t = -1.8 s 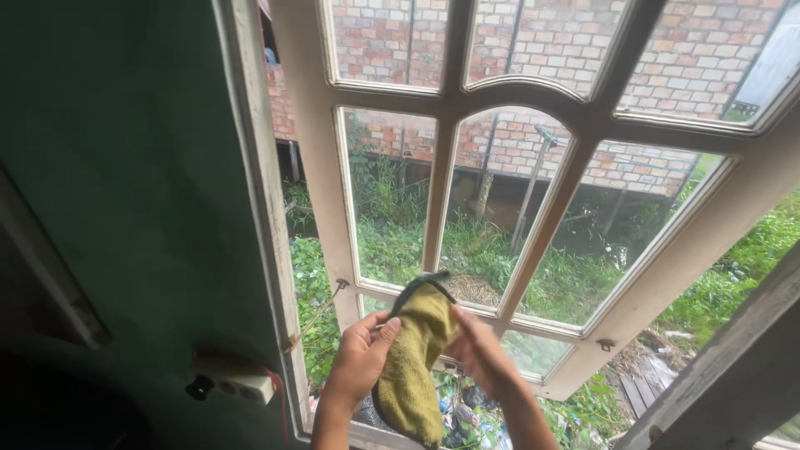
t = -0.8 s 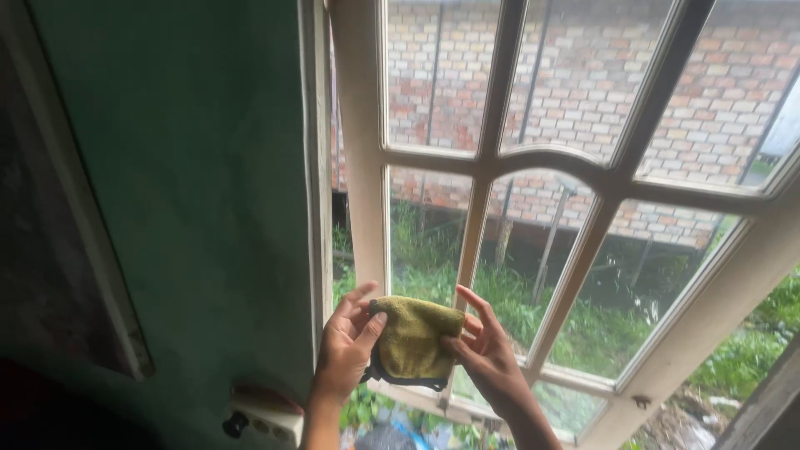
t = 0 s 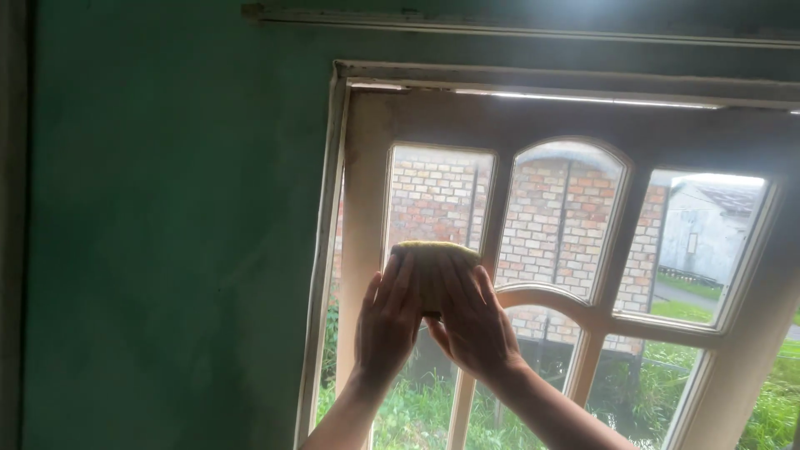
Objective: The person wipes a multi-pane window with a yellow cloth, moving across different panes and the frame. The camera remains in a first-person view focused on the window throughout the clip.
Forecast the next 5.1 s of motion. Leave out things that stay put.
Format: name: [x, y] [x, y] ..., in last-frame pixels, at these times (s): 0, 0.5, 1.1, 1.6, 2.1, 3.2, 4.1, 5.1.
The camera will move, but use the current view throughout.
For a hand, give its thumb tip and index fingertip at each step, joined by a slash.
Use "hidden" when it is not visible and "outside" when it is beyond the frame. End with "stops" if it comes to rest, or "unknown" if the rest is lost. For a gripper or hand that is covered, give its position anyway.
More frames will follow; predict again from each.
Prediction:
yellow cloth with dark trim: [431, 270] [428, 205] [441, 176] [430, 248] [423, 208] [443, 294] [423, 199] [449, 211]
left hand: [418, 299]/[418, 268] [404, 227]/[407, 199] [432, 198]/[432, 182] [407, 263]/[409, 248] [399, 224]/[403, 215] [440, 302]/[435, 292] [408, 215]/[407, 208] [444, 206]/[435, 211]
right hand: [425, 313]/[437, 271] [429, 244]/[432, 196] [462, 205]/[440, 178] [454, 266]/[433, 249] [451, 229]/[425, 207] [465, 314]/[447, 293] [446, 217]/[422, 198] [477, 210]/[469, 197]

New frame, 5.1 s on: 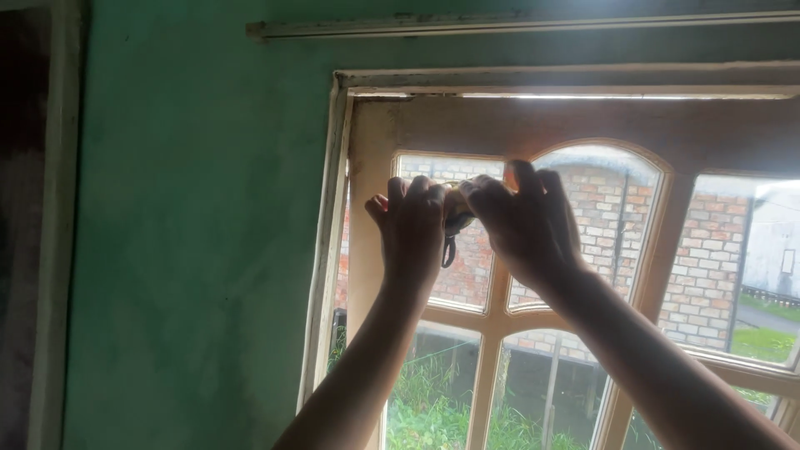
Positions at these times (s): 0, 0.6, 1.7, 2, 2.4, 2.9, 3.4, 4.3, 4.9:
yellow cloth with dark trim: [456, 204] [451, 243] [414, 273] [459, 292] [460, 162] [417, 260] [453, 287] [425, 164] [442, 285]
left hand: [451, 198]/[442, 204] [436, 236]/[433, 241] [398, 283]/[401, 268] [456, 298]/[453, 294] [450, 172]/[450, 160] [419, 255]/[407, 267] [444, 289]/[447, 293] [415, 174]/[415, 167] [436, 283]/[438, 285]
right hand: [488, 202]/[478, 188] [487, 247]/[464, 233] [421, 298]/[416, 272] [484, 320]/[466, 293] [479, 168]/[460, 158] [435, 272]/[424, 258] [477, 309]/[465, 288] [445, 165]/[431, 156] [468, 304]/[458, 286]

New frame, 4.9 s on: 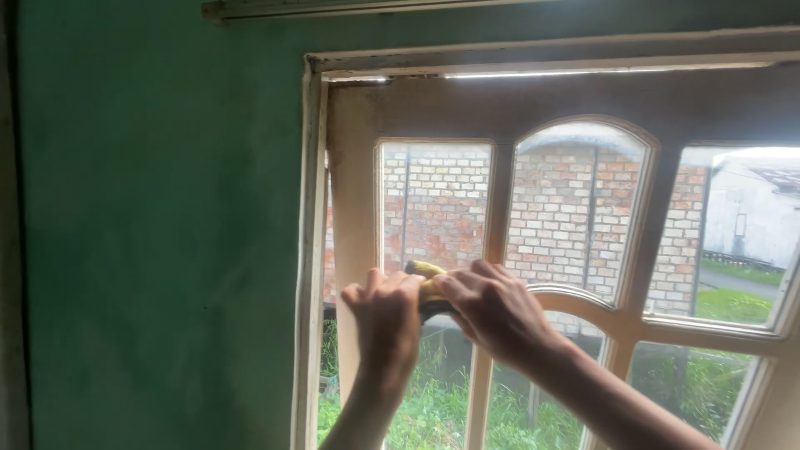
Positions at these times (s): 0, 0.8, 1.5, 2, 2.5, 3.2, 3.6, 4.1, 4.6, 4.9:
yellow cloth with dark trim: [429, 289] [447, 298] outside [463, 358] [394, 246] [375, 241] [380, 169] [450, 283] [393, 217] [380, 257]
left hand: [423, 287]/[425, 288] [443, 292]/[440, 284] outside/[452, 445] [448, 399]/[437, 390] [375, 341]/[360, 300] [338, 248]/[337, 234] [356, 260]/[344, 219] [351, 265]/[347, 234] [348, 266]/[348, 244] [350, 264]/[353, 246]
right hand: [457, 306]/[445, 289] [464, 323]/[449, 294] outside/[548, 411] [466, 383]/[474, 346] [402, 272]/[387, 247] [384, 258]/[379, 254] [385, 192]/[376, 173] [454, 307]/[450, 290] [403, 235]/[399, 224] [386, 269]/[377, 258]

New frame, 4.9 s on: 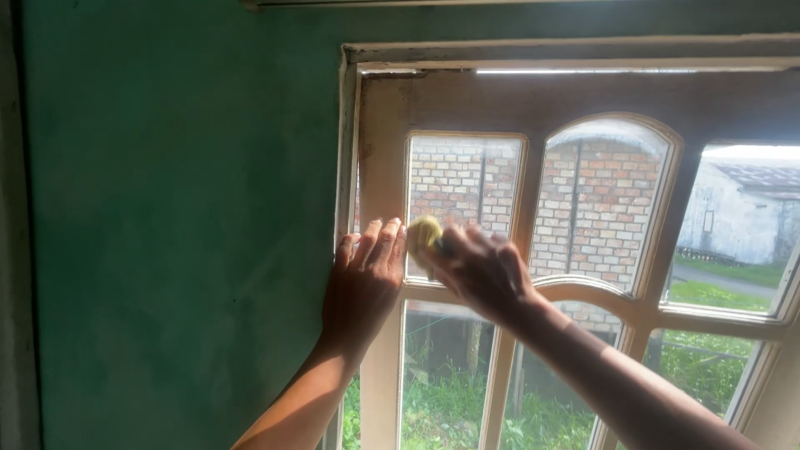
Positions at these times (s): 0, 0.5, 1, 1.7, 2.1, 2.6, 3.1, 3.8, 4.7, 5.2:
yellow cloth with dark trim: [426, 241] [485, 180] [443, 224] [476, 203] [429, 268] [438, 169] [499, 245] [473, 293] [517, 402] outside
left hand: [397, 248]/[401, 229] [397, 250]/[402, 224] [416, 262]/[423, 218] [448, 219]/[470, 189] [408, 278]/[412, 277] [412, 186]/[429, 163] [483, 246]/[494, 229] [456, 300]/[460, 298] [505, 419]/[437, 370] outside
right hand: [433, 253]/[424, 242] [488, 208]/[484, 178] [451, 249]/[443, 224] [498, 217]/[479, 189] [449, 277]/[431, 268] [453, 176]/[442, 165] [519, 230]/[516, 229] [489, 297]/[477, 286] [542, 407]/[529, 390] outside

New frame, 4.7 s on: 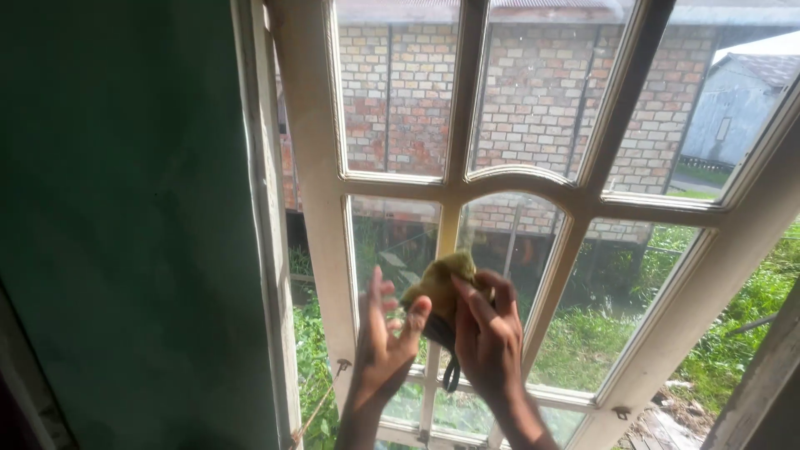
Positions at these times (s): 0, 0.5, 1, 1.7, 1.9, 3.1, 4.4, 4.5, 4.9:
yellow cloth with dark trim: [441, 294] outside outside [461, 417] [412, 300] [356, 81] [348, 162] [345, 127] [362, 27]
left hand: [422, 306]/[375, 269] [469, 449]/[472, 427] outside [420, 405]/[400, 377] [402, 318]/[374, 294] [354, 131]/[349, 96] [346, 203]/[345, 165] [356, 168]/[347, 134] [361, 68]/[371, 38]
right hand: [463, 298]/[454, 283] outside/[523, 418] outside [495, 445]/[490, 389] [447, 312]/[446, 283] [374, 132]/[347, 81] [386, 178]/[358, 158] [376, 136]/[354, 120] [404, 50]/[376, 27]

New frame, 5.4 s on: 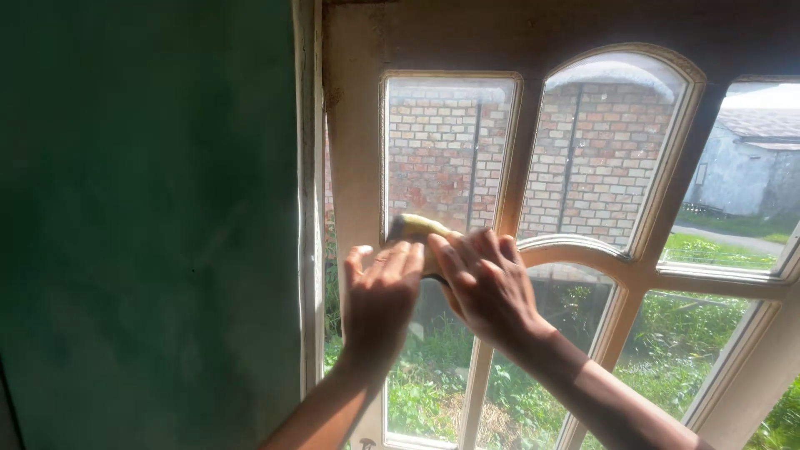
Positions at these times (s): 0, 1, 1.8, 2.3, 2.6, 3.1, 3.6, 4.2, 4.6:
yellow cloth with dark trim: [422, 243] [387, 167] [443, 242] [502, 310] [558, 242] [629, 46] [615, 211] [599, 74] [550, 218]
left hand: [405, 268]/[417, 251] [385, 201]/[388, 173] [436, 265]/[450, 245] [464, 324]/[453, 290] [550, 275]/[555, 239] [592, 114]/[644, 52] [588, 226]/[618, 223] [549, 133]/[571, 106] [519, 244]/[531, 226]
right hand: [447, 274]/[436, 240] [431, 185]/[406, 157] [481, 273]/[459, 241] [544, 325]/[516, 294] [598, 261]/[565, 238] [663, 57]/[660, 26] [618, 255]/[633, 226] [619, 121]/[614, 55] [566, 243]/[564, 216]

